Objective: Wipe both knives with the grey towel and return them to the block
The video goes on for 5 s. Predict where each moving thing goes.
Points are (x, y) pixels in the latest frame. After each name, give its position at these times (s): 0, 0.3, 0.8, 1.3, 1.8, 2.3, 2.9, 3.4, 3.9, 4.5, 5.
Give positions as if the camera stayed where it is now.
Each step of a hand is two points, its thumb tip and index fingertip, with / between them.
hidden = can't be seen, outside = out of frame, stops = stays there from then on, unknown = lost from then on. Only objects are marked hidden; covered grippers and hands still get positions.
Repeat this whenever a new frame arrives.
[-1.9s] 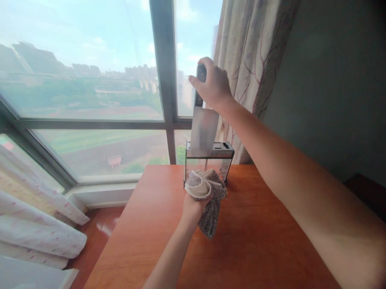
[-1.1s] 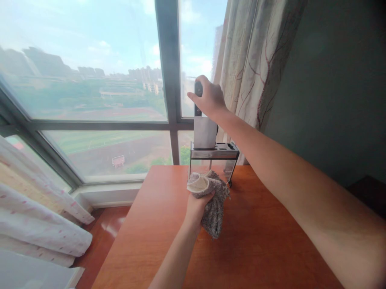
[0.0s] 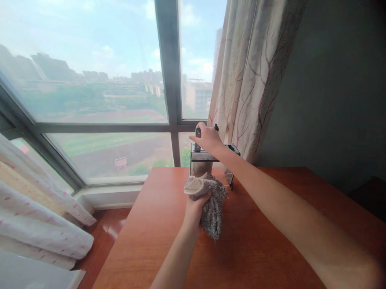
black-handled honing steel: (214, 157) (214, 157) (213, 154) (222, 115) (246, 127) (227, 200) (201, 201) (204, 210) (234, 199) (235, 205) (227, 219)
grey fluffy towel: (209, 203) (208, 202) (209, 203) (209, 202) (205, 197) (191, 190) (197, 194) (178, 189) (195, 192) (224, 234) (231, 229)
left hand: (212, 192)/(207, 184) (210, 192)/(206, 185) (211, 191)/(205, 185) (210, 191)/(206, 185) (197, 186)/(205, 185) (180, 184)/(187, 177) (193, 186)/(200, 186) (172, 183)/(176, 175) (198, 185)/(190, 178) (230, 229)/(236, 211) (234, 217)/(230, 202)
right hand: (189, 136)/(196, 129) (203, 119)/(206, 114) (210, 130)/(212, 121) (224, 71)/(227, 69) (293, 84)/(290, 84) (256, 206)/(253, 206) (220, 221)/(212, 225) (226, 226)/(221, 224) (265, 196)/(265, 193) (255, 171)/(251, 173) (247, 181)/(239, 171)

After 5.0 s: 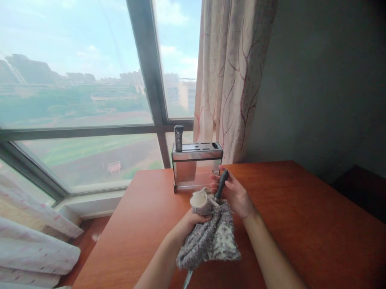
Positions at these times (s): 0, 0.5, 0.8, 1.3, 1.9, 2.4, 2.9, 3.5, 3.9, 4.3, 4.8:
black-handled honing steel: (208, 221) (211, 218) (213, 219) (215, 215) (222, 202) (209, 220) (210, 222) (211, 217) (210, 221) (209, 225) (228, 205)
grey fluffy towel: (209, 231) (213, 230) (214, 232) (214, 232) (212, 236) (212, 228) (213, 228) (213, 228) (213, 243) (211, 233) (214, 241)
left hand: (213, 219)/(210, 202) (214, 212)/(208, 197) (217, 217)/(212, 199) (217, 220)/(214, 198) (216, 229)/(221, 206) (215, 219)/(217, 201) (216, 217)/(218, 200) (217, 219)/(220, 201) (218, 238)/(224, 215) (216, 221)/(220, 203) (218, 237)/(223, 210)
right hand: (226, 180)/(220, 169) (229, 177)/(221, 170) (223, 181)/(223, 172) (226, 179)/(226, 171) (237, 173)/(235, 169) (217, 181)/(218, 174) (217, 181)/(216, 174) (221, 179)/(221, 174) unknown

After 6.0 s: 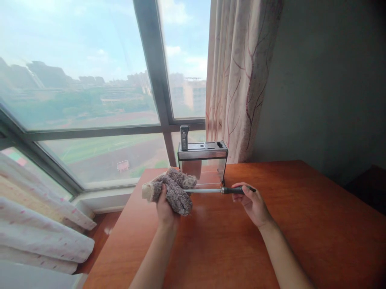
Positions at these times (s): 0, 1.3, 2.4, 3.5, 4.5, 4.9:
black-handled honing steel: (211, 191) (212, 192) (221, 182) (198, 192) (195, 194) (195, 196)
right hand: (243, 187)/(235, 187) (244, 184)/(237, 184) (259, 181)/(252, 183) (229, 192)/(220, 194) (220, 200)/(216, 203) (221, 196)/(223, 212)

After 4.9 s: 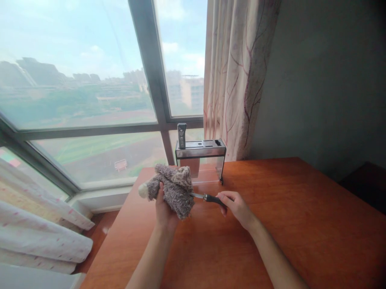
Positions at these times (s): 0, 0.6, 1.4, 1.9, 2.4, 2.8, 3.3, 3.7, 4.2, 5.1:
black-handled honing steel: (193, 194) (190, 195) (187, 194) (193, 194) (188, 193) (180, 192) (184, 191) (181, 192) (183, 191) (192, 192)
grey fluffy towel: (173, 189) (161, 185) (178, 188) (163, 184) (168, 186) (177, 188) (189, 192) (189, 195) (190, 191) (181, 189)
left hand: (164, 184)/(170, 175) (152, 182)/(160, 172) (172, 182)/(176, 174) (153, 182)/(158, 173) (158, 183)/(162, 173) (170, 184)/(176, 175) (189, 189)/(189, 185) (194, 197)/(193, 190) (194, 189)/(186, 181) (176, 183)/(181, 180)
right hand: (219, 194)/(222, 209) (218, 195)/(216, 208) (212, 208)/(211, 200) (221, 194)/(218, 203) (217, 196)/(217, 208) (211, 200)/(210, 209) (211, 205)/(207, 198) (214, 198)/(211, 212) (212, 204)/(207, 198) (220, 195)/(220, 193)

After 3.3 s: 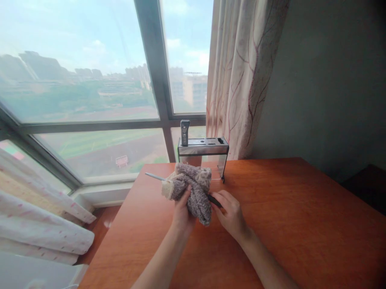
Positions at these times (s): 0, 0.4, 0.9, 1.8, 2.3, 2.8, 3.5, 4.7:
black-handled honing steel: (186, 188) (182, 189) (184, 188) (194, 189) (191, 189) (215, 194) (236, 185) (227, 189)
grey fluffy towel: (191, 189) (191, 192) (192, 188) (182, 185) (187, 187) (210, 189) (233, 186) (224, 199)
left hand: (191, 186)/(190, 182) (195, 194)/(194, 188) (196, 186)/(188, 178) (178, 180)/(183, 177) (183, 182)/(189, 180) (208, 195)/(206, 186) (211, 210)/(214, 217) (231, 226)/(231, 227)
right hand: (212, 203)/(208, 195) (216, 195)/(212, 209) (213, 201)/(208, 195) (222, 192)/(222, 190) (204, 215)/(206, 190) (217, 197)/(211, 184) (241, 180)/(239, 174) (231, 186)/(221, 190)

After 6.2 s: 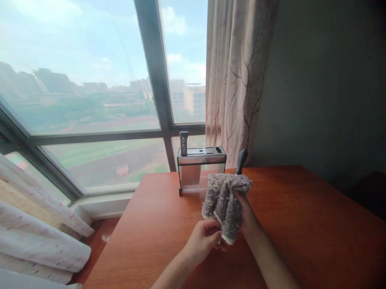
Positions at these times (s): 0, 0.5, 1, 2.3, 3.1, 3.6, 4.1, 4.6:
black-handled honing steel: (232, 197) (226, 188) (235, 197) (234, 195) (238, 197) (243, 203) (240, 196) (242, 200)
grey fluffy towel: (226, 203) (216, 207) (229, 202) (232, 208) (229, 203) (234, 209) (233, 201) (232, 205)
left hand: (228, 232)/(231, 234) (224, 229)/(221, 217) (228, 232)/(232, 237) (230, 241)/(230, 239) (231, 236)/(234, 239) (230, 243)/(235, 255) (224, 234)/(222, 238) (234, 240)/(235, 246)
right hand: (233, 190)/(226, 191) (220, 198)/(219, 192) (236, 189)/(230, 186) (260, 193)/(238, 196) (240, 187)/(237, 187) (251, 190)/(237, 191) (246, 187)/(243, 186) (246, 189)/(240, 188)

